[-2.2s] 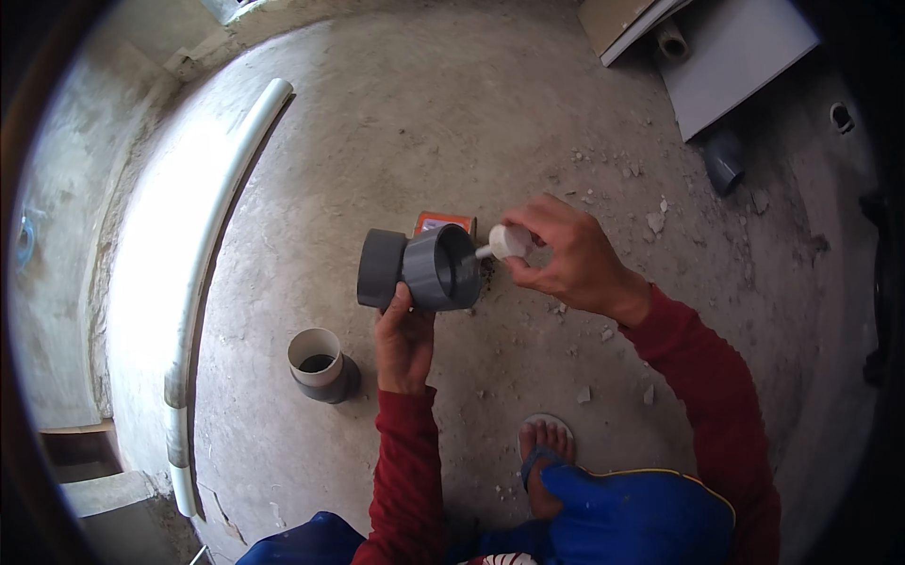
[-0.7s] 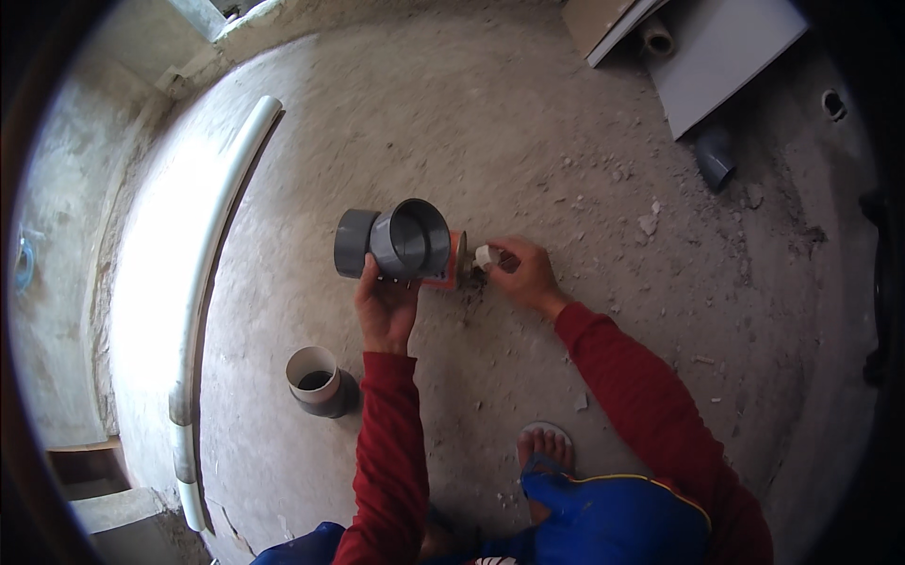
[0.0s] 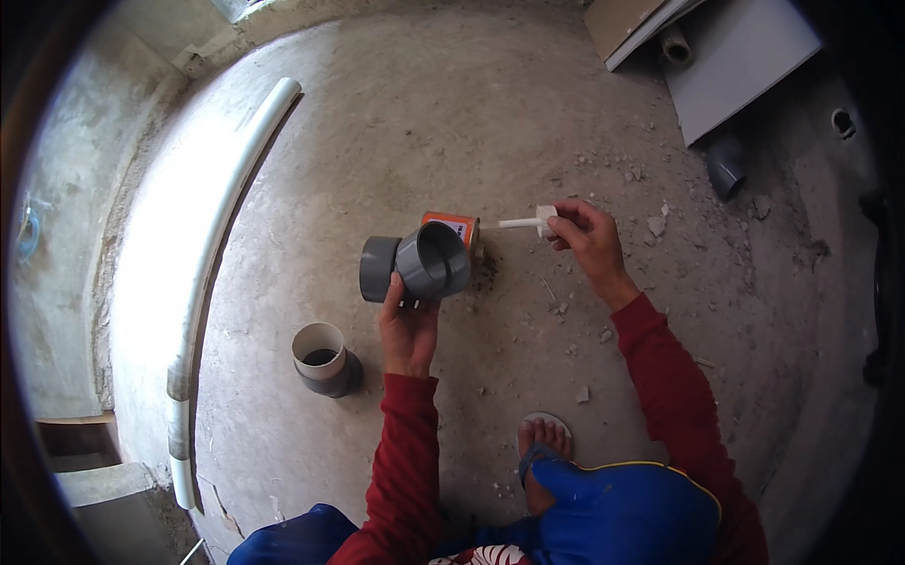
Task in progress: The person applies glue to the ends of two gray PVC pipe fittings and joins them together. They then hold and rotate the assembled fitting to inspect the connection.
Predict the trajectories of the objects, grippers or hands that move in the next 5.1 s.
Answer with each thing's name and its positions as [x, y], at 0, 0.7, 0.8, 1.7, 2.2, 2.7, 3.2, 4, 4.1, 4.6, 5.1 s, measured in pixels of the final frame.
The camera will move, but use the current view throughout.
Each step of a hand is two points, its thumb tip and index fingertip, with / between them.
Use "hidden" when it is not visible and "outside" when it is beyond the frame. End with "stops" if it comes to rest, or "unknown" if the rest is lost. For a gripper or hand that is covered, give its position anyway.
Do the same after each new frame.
gray PVC elbow fitting: [414, 264] [427, 265] [429, 266] [423, 256] [414, 253] [414, 256] [414, 258] [377, 265] [366, 268] [387, 218] [394, 205]
white glue cap with applicator: [539, 222] [491, 237] [488, 221] [504, 223] [500, 253] [501, 231] [496, 263] [555, 243] [544, 256] [497, 257] [471, 249]
left hand: [390, 276]/[399, 259] [401, 271]/[412, 263] [401, 271]/[416, 263] [397, 267]/[408, 248] [390, 266]/[397, 242] [388, 276]/[400, 240] [386, 279]/[398, 245] [346, 289]/[357, 256] [335, 294]/[347, 261] [355, 238]/[371, 208] [368, 216]/[377, 199]
right hand: [551, 217]/[548, 210] [500, 251]/[495, 218] [494, 240]/[493, 204] [518, 239]/[504, 204] [508, 266]/[496, 231] [522, 220]/[508, 221] [510, 245]/[495, 244] [559, 252]/[564, 228] [548, 261]/[555, 242] [495, 264]/[504, 247] [473, 253]/[477, 236]

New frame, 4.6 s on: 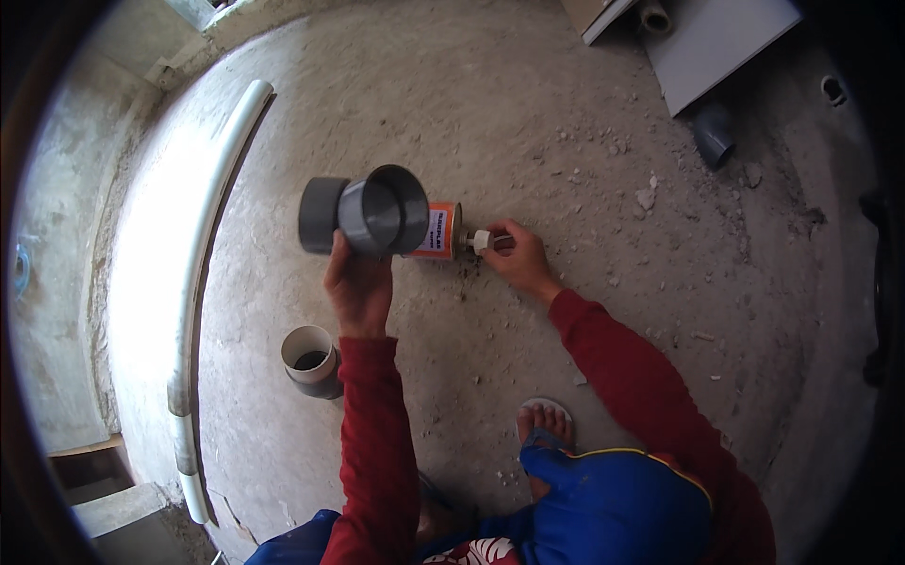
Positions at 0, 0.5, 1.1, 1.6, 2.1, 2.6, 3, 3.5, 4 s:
gray PVC elbow fitting: [363, 212] [372, 198] [297, 196] [343, 234] [380, 256] [311, 266] [312, 298] [316, 303] [323, 301]
gray PVC elbow with white pipe insert: [311, 363] [311, 363] [311, 363] [311, 363] [311, 363] [311, 363] [324, 354] stops
orange glue can: [438, 232] [419, 230] [351, 247] [305, 291] [234, 369] [234, 369] hidden hidden hidden
white glue cap with applicator: [482, 242] [454, 235] hidden hidden hidden hidden hidden hidden hidden
left hand: [332, 236]/[347, 203] [345, 211]/[354, 193] [268, 214]/[293, 201] [309, 279]/[363, 237] [348, 304]/[411, 250] [358, 387]/[319, 405] [362, 369]/[300, 363] [352, 368]/[306, 357] [345, 370]/[298, 355]
right hand: [481, 249]/[489, 231] [457, 240]/[459, 222] [389, 236]/[387, 227] [405, 268]/[394, 199] [408, 322]/[380, 230] [354, 275]/[288, 232] [348, 285]/[286, 277] [344, 300]/[294, 284] [353, 297]/[294, 283]

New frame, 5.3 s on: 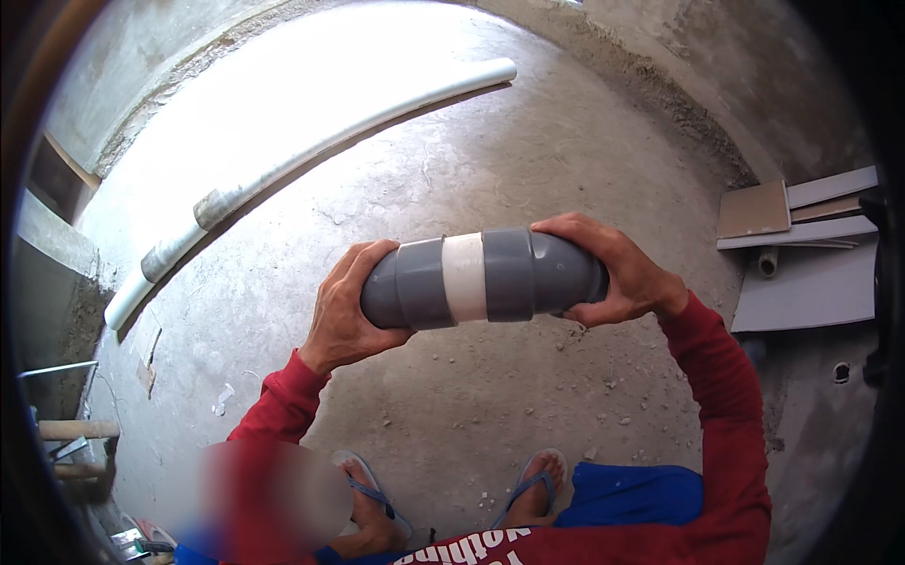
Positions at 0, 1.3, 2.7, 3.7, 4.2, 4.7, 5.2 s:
gray PVC elbow fitting: [543, 273] [558, 285] [550, 305] [551, 328] [547, 334] [537, 335] [528, 337]
gray PVC elbow with white pipe insert: [421, 284] [431, 298] [438, 317] [449, 339] [449, 345] [445, 339] [441, 340]
left hand: [414, 324]/[399, 247] [410, 339]/[403, 258] [421, 354]/[419, 272] [435, 375]/[434, 295] [438, 376]/[437, 302] [432, 371]/[431, 301] [427, 370]/[430, 301]
right hand: [566, 314]/[535, 232] [571, 341]/[551, 237] [561, 358]/[539, 259] [564, 379]/[539, 279] [559, 386]/[536, 287] [548, 382]/[531, 288] [539, 382]/[524, 291]

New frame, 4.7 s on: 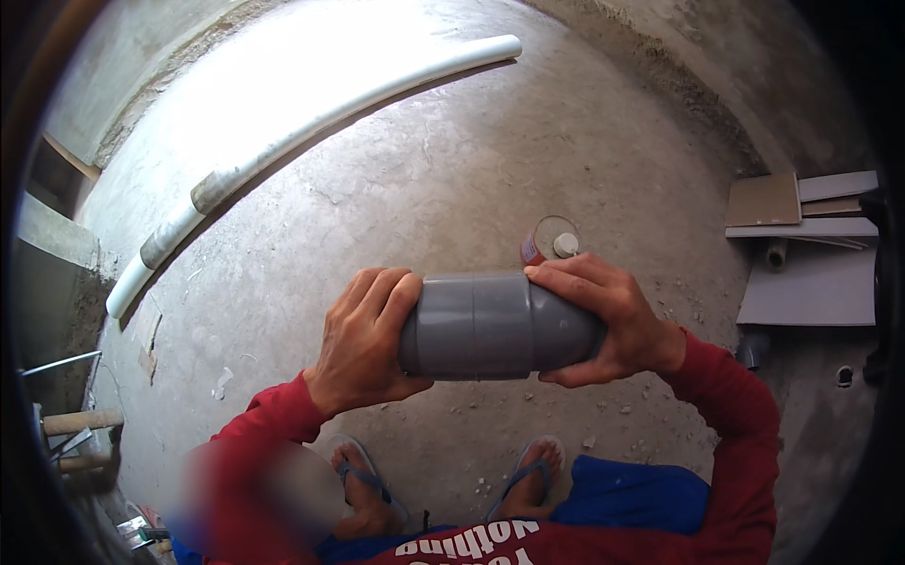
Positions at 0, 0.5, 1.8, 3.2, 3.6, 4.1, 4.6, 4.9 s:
gray PVC elbow fitting: [534, 323] [525, 326] [456, 304] [481, 274] [478, 257] [493, 256] [514, 265] [515, 277]
gray PVC elbow with white pipe insert: [437, 326] [434, 327] [374, 299] [398, 262] [395, 246] [398, 241] [378, 264] [379, 281]
left hand: [425, 357]/[423, 285] [421, 357]/[422, 285] [353, 342]/[360, 258] [383, 298]/[387, 219] [382, 288]/[388, 208] [381, 281]/[385, 193] [389, 322]/[382, 207] [366, 313]/[380, 218]
right hand: [546, 374]/[529, 274] [536, 373]/[521, 277] [472, 355]/[457, 251] [484, 328]/[482, 229] [479, 316]/[476, 221] [498, 320]/[496, 217] [532, 291]/[500, 233] [535, 252]/[503, 244]

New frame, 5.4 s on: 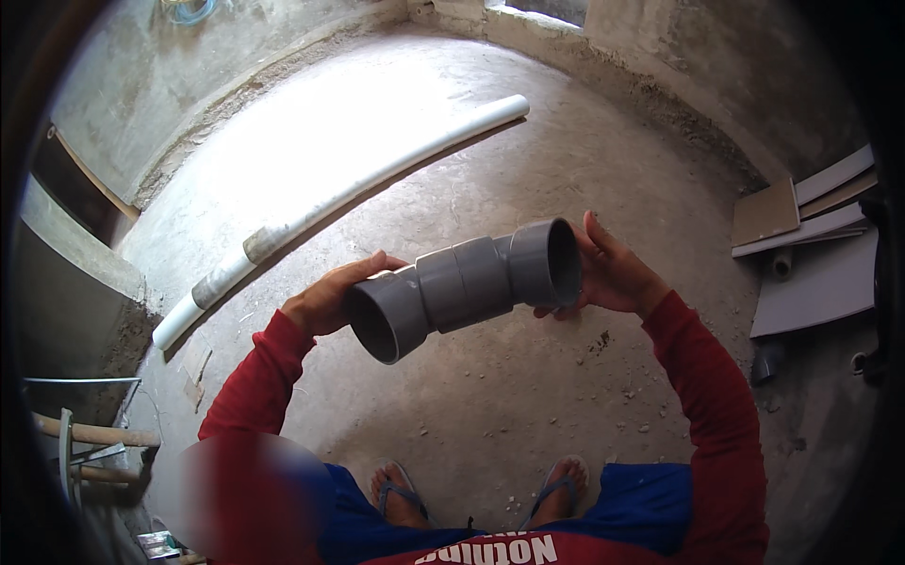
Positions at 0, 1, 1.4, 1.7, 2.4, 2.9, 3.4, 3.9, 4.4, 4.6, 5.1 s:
gray PVC elbow fitting: [520, 267] [530, 257] [528, 249] [532, 255] [517, 261] [509, 247] [508, 248] [505, 255] [507, 244] [505, 202] [445, 147]
gray PVC elbow with white pipe insert: [407, 304] [403, 286] [406, 276] [409, 273] [377, 301] [384, 295] [383, 299] [390, 301] [408, 315] [462, 330] [467, 284]
left hand: [381, 252]/[412, 269] [353, 229]/[398, 271] [346, 221]/[401, 265] [329, 211]/[395, 237] [340, 276]/[362, 266] [326, 263]/[365, 256] [333, 274]/[361, 252] [348, 270]/[365, 248] [373, 288]/[386, 278] [430, 333]/[432, 307] [432, 299]/[454, 287]
right hand: [588, 210]/[529, 239] [616, 226]/[540, 236] [585, 213]/[538, 227] [582, 206]/[537, 229] [550, 252]/[518, 253] [540, 236]/[518, 246] [536, 246]/[519, 244] [526, 266]/[514, 239] [537, 232]/[524, 216] [534, 165]/[510, 178] [465, 101]/[447, 137]

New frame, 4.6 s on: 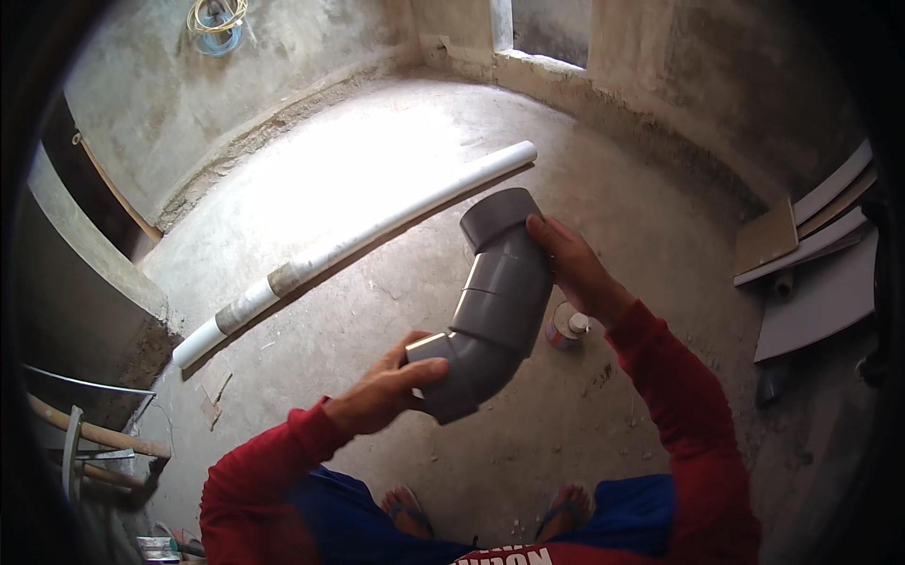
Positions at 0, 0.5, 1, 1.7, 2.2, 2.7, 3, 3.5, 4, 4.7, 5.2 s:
gray PVC elbow fitting: [506, 249] [456, 201] [453, 200] [443, 199] [430, 191] [402, 154] [401, 159] [399, 165] [402, 165] [402, 165] [411, 185]
gray PVC elbow with white pipe insert: [468, 357] [472, 318] [453, 313] [422, 305] [386, 299] [349, 240] [350, 243] [350, 248] [349, 250] [352, 251] [337, 292]
left hand: [440, 357]/[443, 339] [442, 328]/[461, 322] [408, 316]/[447, 316] [368, 295]/[416, 302] [326, 288]/[378, 294] [299, 225]/[331, 225] [295, 230]/[328, 231] [264, 239]/[330, 240] [269, 241]/[332, 240] [274, 243]/[334, 242] [306, 299]/[300, 257]
right hand: [530, 217]/[511, 227] [472, 161]/[458, 191] [473, 162]/[457, 188] [462, 169]/[453, 195] [451, 164]/[444, 188] [413, 127]/[416, 157] [415, 133]/[413, 161] [413, 138]/[408, 171] [418, 139]/[412, 170] [418, 141]/[413, 168] [446, 159]/[424, 175]

